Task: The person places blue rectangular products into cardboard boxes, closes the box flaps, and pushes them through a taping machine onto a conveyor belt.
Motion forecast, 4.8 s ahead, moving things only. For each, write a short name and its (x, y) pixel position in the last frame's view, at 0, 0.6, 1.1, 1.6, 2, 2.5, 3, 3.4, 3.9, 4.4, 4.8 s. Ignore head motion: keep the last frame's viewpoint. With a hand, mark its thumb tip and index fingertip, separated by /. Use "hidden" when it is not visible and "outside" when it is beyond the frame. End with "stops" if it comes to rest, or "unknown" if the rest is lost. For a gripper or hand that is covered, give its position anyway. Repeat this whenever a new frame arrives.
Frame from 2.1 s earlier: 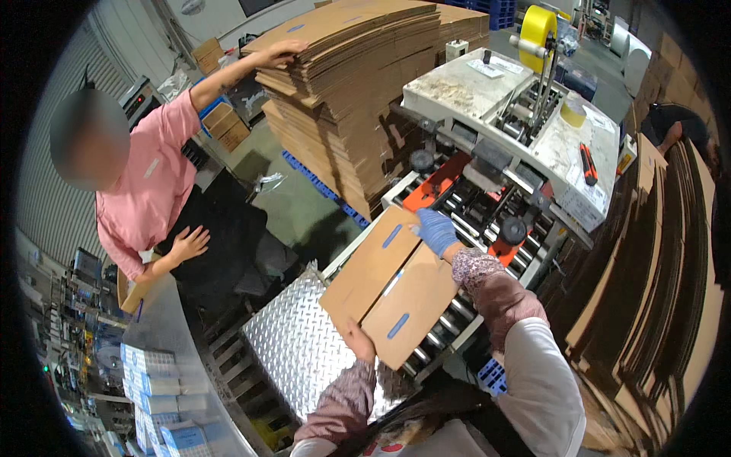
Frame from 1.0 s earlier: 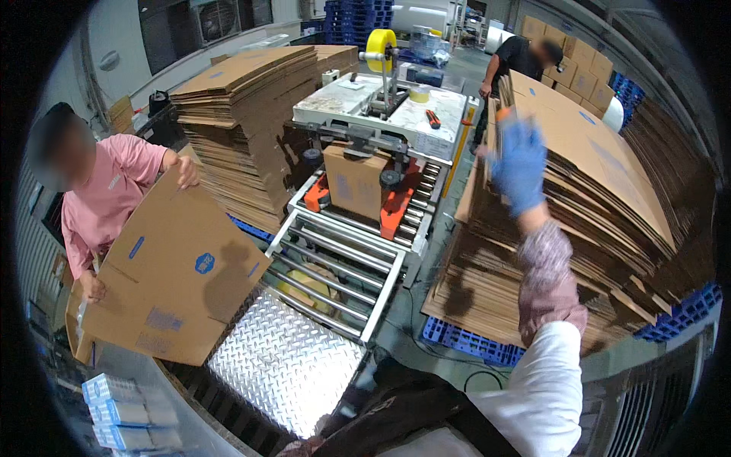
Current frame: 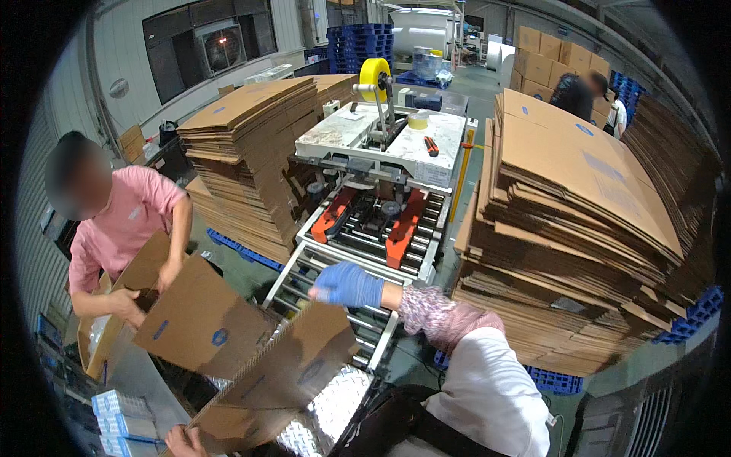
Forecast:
brown cardboard box: (280, 377) (269, 397) (276, 410) (285, 390) (318, 359) (296, 404) (318, 378) (318, 379) (303, 396) (271, 414) (288, 419)
left hand: (188, 425)/(176, 421) (200, 455)/(178, 447) outside/(272, 453) (204, 422)/(198, 420) (246, 412)/(242, 401) (234, 431)/(200, 425) (271, 431)/(266, 430) (240, 398)/(239, 408) outside outside unknown
right hand: (312, 298)/(316, 297) (276, 328)/(250, 324) (251, 411)/(241, 408) (280, 365)/(269, 356) (340, 276)/(331, 295) (291, 335)/(291, 330) (341, 308)/(338, 304) (339, 304)/(335, 299) (317, 335)/(312, 330) (219, 444)/(213, 434) outside

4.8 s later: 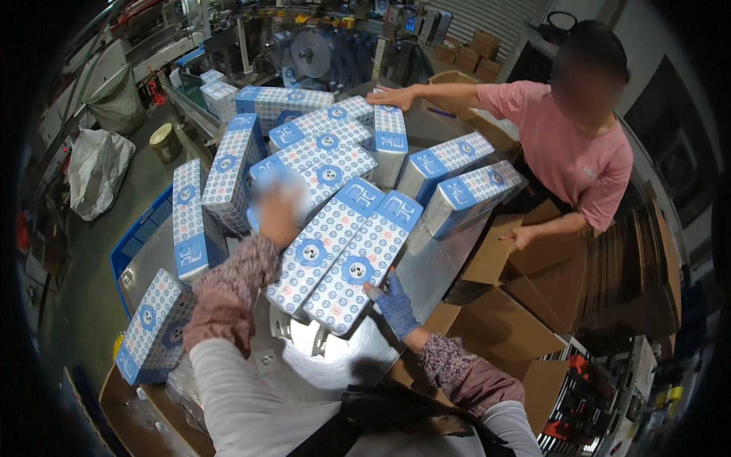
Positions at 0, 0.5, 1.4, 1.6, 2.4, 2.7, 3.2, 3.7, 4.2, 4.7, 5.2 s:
bunch of three blue tissue packs: (337, 246) (331, 290) (562, 398) (528, 399) (472, 378) (453, 370) stops
small clear plastic hooks: hidden hidden hidden hidden hidden hidden (216, 327) (213, 351) (357, 336) hidden hidden
left hand: (302, 223)/(299, 184) (275, 283)/(282, 281) (489, 389)/(526, 348) (486, 386)/(494, 360) (440, 370)/(445, 354) (447, 348)/(448, 334) (221, 331)/(199, 324) (216, 351)/(211, 347) (361, 346)/(357, 329) (230, 318)/(219, 319) (362, 240)/(366, 224)
right hand: (367, 286)/(379, 273) (380, 306)/(380, 283) (501, 439)/(488, 422) (482, 435)/(462, 435) (447, 373)/(458, 356) (436, 378)/(443, 362) (444, 375)/(451, 354) (442, 379)/(445, 360) (443, 377)/(445, 358) (442, 381)/(443, 365) (449, 405)/(443, 396)

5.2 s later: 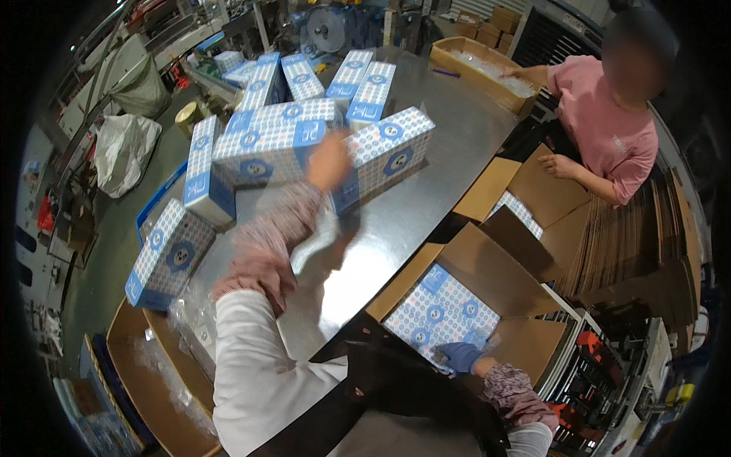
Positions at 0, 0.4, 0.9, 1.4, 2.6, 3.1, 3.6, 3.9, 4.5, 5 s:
brown cardboard box: (468, 314) (468, 314) (468, 314) (468, 314) (468, 314) (468, 314) (520, 347) (518, 348) (523, 354) (580, 361)
bunch of three blue tissue packs: (320, 149) (303, 144) (282, 172) (307, 195) (535, 356) (508, 345) (612, 399) (612, 399) hidden hidden
left hand: (338, 168)/(342, 152) (319, 147)/(306, 115) (257, 167)/(245, 178) (266, 202)/(279, 209) (462, 314)/(477, 276) (421, 302)/(425, 275) (438, 304)/(447, 275) (468, 349)/(490, 329) (468, 308)/(468, 291) (502, 335)/(493, 328)
right hand: (437, 356)/(433, 347) (378, 183)/(387, 164) (299, 225)/(302, 202) (359, 219)/(361, 209) (492, 317)/(504, 299) (524, 333)/(536, 321) (537, 374)/(539, 383) (498, 348)/(503, 347) (522, 360)/(533, 355) (575, 341)/(571, 344)

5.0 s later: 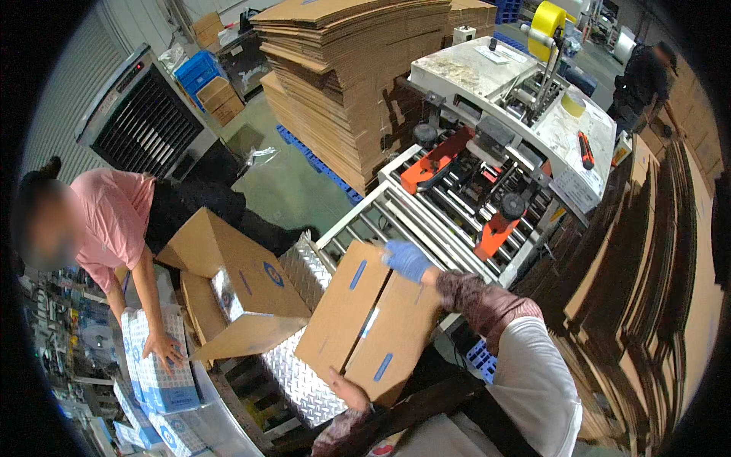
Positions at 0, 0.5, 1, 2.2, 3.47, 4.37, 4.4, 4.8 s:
brown cardboard box: (368, 322) (454, 188) (472, 233) hidden hidden hidden hidden hidden
brown cardboard box: (699, 257) (699, 257) (699, 257) (290, 421) (255, 440) (322, 388) (319, 388) (297, 423)
left hand: (327, 368)/(327, 361) (394, 221)/(376, 214) (360, 402)/(358, 391) (208, 411)/(196, 408) outside/(274, 438) (257, 434)/(259, 418) (260, 439)/(263, 420) (250, 428)/(215, 418)
right hand: (382, 257)/(388, 256) (423, 206)/(422, 188) (500, 304)/(510, 280) (402, 317)/(401, 319) (244, 414)/(237, 406) (418, 311)/(396, 322) (409, 319)/(391, 326) (335, 354)/(342, 330)

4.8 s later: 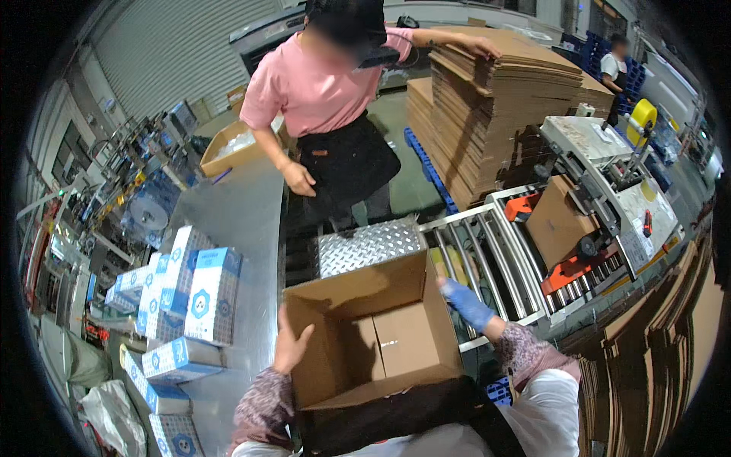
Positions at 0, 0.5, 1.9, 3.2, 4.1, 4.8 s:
brown cardboard box: (371, 334) (418, 326) (348, 313) (376, 327) stops
bunch of three blue tissue packs: (203, 291) (203, 291) (205, 293) (224, 308) (384, 336) (396, 329)
left hand: (310, 325)/(283, 298) (345, 333)/(336, 325) (201, 292)/(188, 280) (199, 318)/(216, 320) (379, 318)/(382, 294) (391, 345)/(392, 330)
right hand: (437, 289)/(442, 281) (494, 294)/(493, 285) (271, 303)/(278, 295) (243, 295)/(258, 289) (390, 361)/(388, 348) (416, 346)/(399, 330)

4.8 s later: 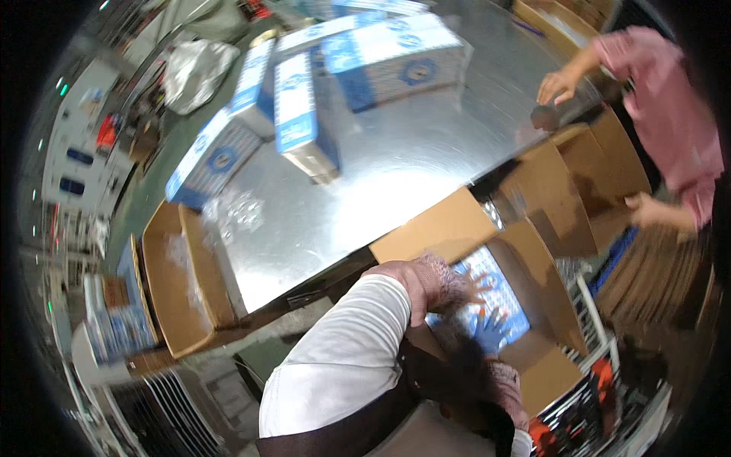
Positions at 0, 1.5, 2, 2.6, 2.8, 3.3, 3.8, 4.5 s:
blue patterned tissue pack: (304, 114) (304, 114) (304, 114) (285, 125) (315, 129) (396, 146) (564, 212) (461, 339)
blue patterned tissue pack: (320, 40) (320, 40) (320, 40) (320, 40) (320, 40) (311, 68) (348, 104) (505, 323)
small clear plastic hooks: (236, 209) (226, 187) (490, 281) hidden hidden hidden hidden hidden
left hand: (466, 309)/(481, 301) (232, 178)/(238, 168) (493, 285)/(490, 279) (277, 114)/(271, 103) (319, 132)/(300, 110) (330, 85)/(341, 44) (335, 104)/(339, 61) (488, 326)/(506, 310)
right hand: (469, 326)/(482, 306) (471, 336)/(487, 309) (472, 325)/(478, 306) (489, 333)/(496, 324) (482, 304)/(487, 290) (396, 163)/(426, 136) (509, 313)/(581, 264) (503, 330)/(517, 322)

